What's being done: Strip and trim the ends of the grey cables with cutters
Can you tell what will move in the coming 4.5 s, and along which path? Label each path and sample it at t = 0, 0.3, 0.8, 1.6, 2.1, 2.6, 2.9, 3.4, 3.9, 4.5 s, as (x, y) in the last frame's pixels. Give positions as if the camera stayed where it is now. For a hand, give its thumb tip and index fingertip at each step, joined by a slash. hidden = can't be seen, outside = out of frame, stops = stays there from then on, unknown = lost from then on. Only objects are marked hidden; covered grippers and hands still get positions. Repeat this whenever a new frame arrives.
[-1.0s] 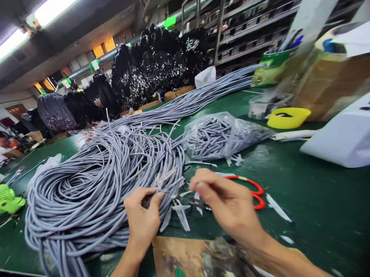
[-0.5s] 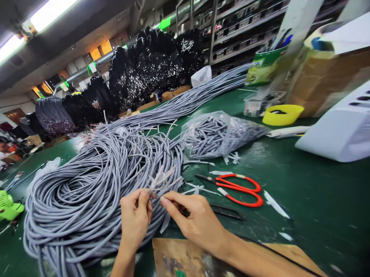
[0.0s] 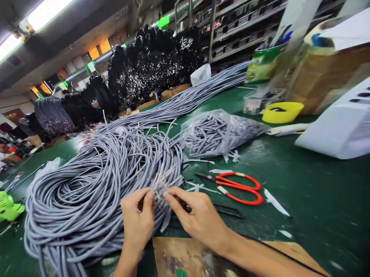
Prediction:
grey cable: (156, 193) (158, 194) (152, 190) (153, 190) (161, 192) (153, 197) (154, 200) (143, 194) (157, 202) (159, 197)
thin metal pick: (182, 203) (186, 192) (175, 185) (175, 189) hidden hidden hidden (179, 191) (182, 175) (183, 201)
left hand: (151, 191)/(158, 201) (157, 195)/(162, 194) (152, 193)/(155, 200) (151, 191)/(155, 186) (157, 195)/(160, 195) (134, 181)/(143, 186) (137, 182)/(143, 189) (114, 183)/(122, 189) (155, 204)/(162, 213) (157, 196)/(158, 196)
right hand: (167, 192)/(164, 203) (166, 185)/(170, 194) (163, 181)/(168, 191) (156, 193)/(161, 194) (167, 175)/(167, 183) (166, 175)/(168, 188) (162, 186)/(166, 173) (164, 194)/(160, 175) (176, 174)/(170, 160) (166, 202)/(163, 208)

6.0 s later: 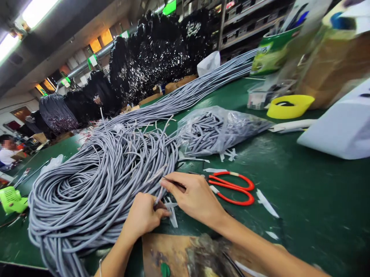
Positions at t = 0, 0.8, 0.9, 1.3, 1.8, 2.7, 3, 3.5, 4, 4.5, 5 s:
grey cable: (159, 198) (158, 191) (159, 191) (156, 190) (153, 187) (155, 186) (160, 194) (163, 208) (151, 196) (149, 190) (137, 186)
thin metal pick: (173, 182) (179, 189) (177, 193) (172, 186) (173, 199) hidden hidden (168, 187) (174, 187) (172, 198) (177, 187)
left hand: (166, 211)/(169, 213) (154, 192)/(164, 192) (155, 193)/(166, 196) (150, 192)/(158, 189) (149, 191)/(157, 193) (153, 192)/(156, 183) (156, 198)/(164, 196) (161, 207)/(169, 213) (149, 196)/(155, 213) (147, 190)/(154, 199) (135, 189)/(141, 181)
right hand: (161, 179)/(160, 189) (158, 184)/(176, 198) (159, 187)/(179, 201) (157, 181)/(174, 198) (158, 192)/(165, 210) (154, 187)/(160, 202) (180, 149)/(190, 168) (163, 197)/(174, 203) (156, 195)/(147, 181) (152, 197)/(161, 210) (156, 190)/(167, 200)

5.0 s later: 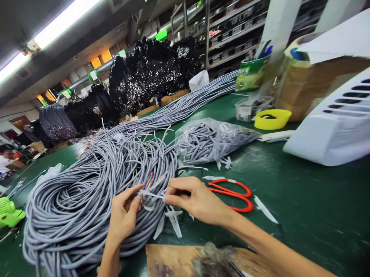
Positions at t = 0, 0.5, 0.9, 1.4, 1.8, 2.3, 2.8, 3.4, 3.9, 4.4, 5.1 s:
grey cable: (142, 192) (151, 203) (141, 187) (137, 200) (141, 202) (148, 204) (150, 205) (155, 201) (143, 196) (147, 195) (148, 201)
red-handled scissors: (228, 192) (228, 192) (228, 192) (228, 192) (228, 192) (228, 192) (228, 192) (228, 192) (228, 192) (228, 192) (213, 173)
black snips: (217, 217) (217, 217) (198, 209) (181, 201) (166, 212) (166, 205) (169, 205) (172, 197) (169, 198) (186, 206) (210, 217)
thin metal pick: (180, 192) (179, 177) hidden hidden hidden hidden hidden hidden hidden hidden hidden
left hand: (139, 196)/(145, 187) (146, 205)/(156, 203) (143, 190)/(143, 182) (139, 200)/(143, 211) (138, 197)/(146, 211) (141, 206)/(155, 222) (144, 206)/(158, 220) (157, 202)/(155, 200) (144, 190)/(151, 200) (147, 193)/(150, 194) (152, 203)/(148, 199)
right hand: (160, 195)/(172, 205) (165, 180)/(173, 188) (189, 217)/(189, 221) (187, 198)/(182, 203) (155, 209)/(155, 220) (153, 202)/(155, 218) (155, 198)/(161, 215) (157, 192)/(171, 208) (154, 196)/(159, 207) (184, 195)/(189, 192) (210, 173)/(210, 172)

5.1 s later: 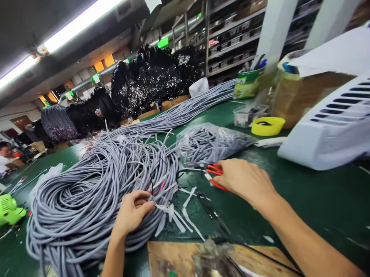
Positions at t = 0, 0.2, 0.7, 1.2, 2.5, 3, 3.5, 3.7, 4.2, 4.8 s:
grey cable: (151, 199) (148, 196) (152, 199) (149, 202) (151, 202) (155, 202) (149, 232) outside outside hidden
red-handled scissors: (214, 174) (191, 174) (178, 202) (173, 207) (176, 203) (185, 197) (199, 193) (206, 178) (193, 185) (216, 194)
left hand: (156, 201)/(152, 197) (150, 197)/(151, 199) (150, 199)/(157, 204) (149, 198)/(157, 206) (148, 201)/(156, 208) (152, 202)/(158, 204) (145, 236)/(151, 244) outside outside (96, 265)/(94, 267)
right hand: (211, 174)/(211, 174) (183, 175)/(185, 175) (164, 200)/(173, 202) (166, 203)/(164, 205) (167, 195)/(178, 207) (162, 201)/(177, 199) (170, 198)/(188, 198) (179, 182)/(192, 182) (172, 190)/(182, 190) (198, 184)/(201, 187)

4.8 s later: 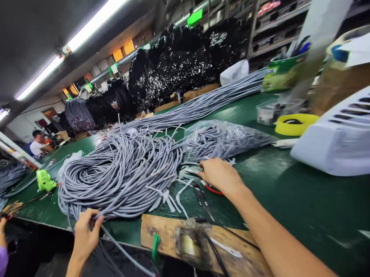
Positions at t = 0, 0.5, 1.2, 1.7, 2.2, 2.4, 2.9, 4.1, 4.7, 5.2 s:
grey cable: (104, 229) (150, 231) (141, 188) (164, 171) (175, 175) (179, 182) (172, 176) (174, 177) (168, 177) (173, 178)
red-handled scissors: (208, 183) (216, 176) stops
thin metal pick: hidden hidden hidden hidden (199, 167) (206, 169) (198, 169) (191, 183) (192, 185) (191, 187)
left hand: (104, 217)/(104, 218) (129, 243)/(135, 243) (142, 188)/(144, 185) (164, 169)/(167, 174) (177, 178)/(177, 181) (183, 185)/(182, 187) (174, 178)/(176, 178) (174, 178)/(180, 180) (169, 177)/(174, 177) (172, 180)/(177, 178)
right hand: (194, 174)/(196, 176) (173, 221)/(169, 224) (185, 209)/(183, 211) (184, 180)/(177, 183) (188, 161)/(182, 170) (184, 163)/(183, 175) (185, 165)/(183, 170) (179, 174)/(182, 190) (183, 177)/(179, 182) (182, 177)/(178, 184)

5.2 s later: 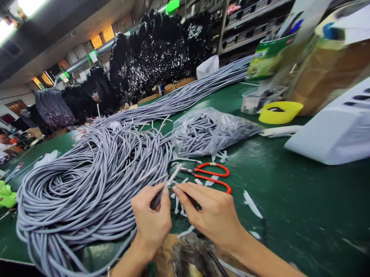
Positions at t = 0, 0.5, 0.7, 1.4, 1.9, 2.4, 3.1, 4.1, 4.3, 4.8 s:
grey cable: (165, 187) (169, 189) (162, 184) (171, 188) (163, 181) (167, 187) (170, 182) (171, 187) (170, 186) (153, 181)
thin metal pick: (191, 199) (190, 206) (193, 198) (193, 199) (193, 197) (193, 217) (194, 195) (193, 198) (192, 204) (185, 188)
left hand: (165, 190)/(171, 186) (165, 191)/(172, 188) (161, 188)/(166, 183) (165, 193)/(172, 185) (161, 185)/(165, 183) (164, 190)/(170, 185) (168, 187)/(172, 184) (166, 193)/(171, 186) (167, 194)/(172, 186) (150, 181)/(154, 177)
right hand: (178, 187)/(173, 194) (179, 192)/(172, 197) (180, 187)/(174, 192) (179, 188)/(175, 200) (181, 185)/(174, 192) (177, 209)/(170, 217) (178, 183)/(174, 195) (180, 189)/(174, 197) (180, 188)/(174, 194) (170, 178)/(164, 183)

